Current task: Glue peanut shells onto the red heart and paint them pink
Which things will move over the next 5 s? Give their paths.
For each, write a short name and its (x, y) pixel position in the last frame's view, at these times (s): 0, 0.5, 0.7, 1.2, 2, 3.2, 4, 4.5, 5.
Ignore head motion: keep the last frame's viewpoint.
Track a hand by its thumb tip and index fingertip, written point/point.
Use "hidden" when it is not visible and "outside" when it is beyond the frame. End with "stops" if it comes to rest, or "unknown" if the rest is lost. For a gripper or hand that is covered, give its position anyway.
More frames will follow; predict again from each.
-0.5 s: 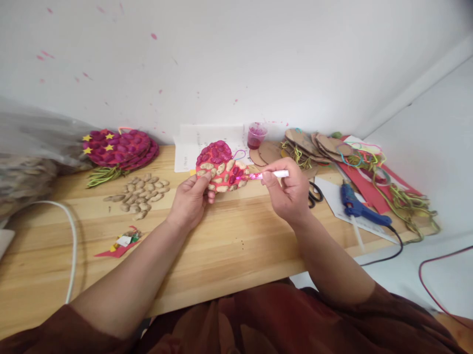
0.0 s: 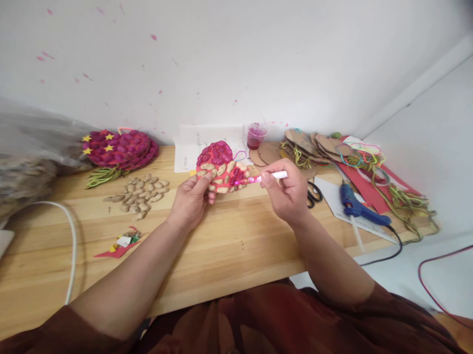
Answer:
white-handled paintbrush: (265, 177) (262, 180) (263, 178) (260, 180) (258, 180) (257, 179) (264, 123) (266, 121) (265, 144)
right hand: (264, 175)/(264, 178) (260, 178)/(260, 179) (261, 177)/(261, 177) (259, 178)/(260, 179) (257, 178)/(257, 180) (257, 176)/(258, 179) (262, 119)/(265, 123) (262, 115)/(265, 120) (266, 133)/(270, 141)

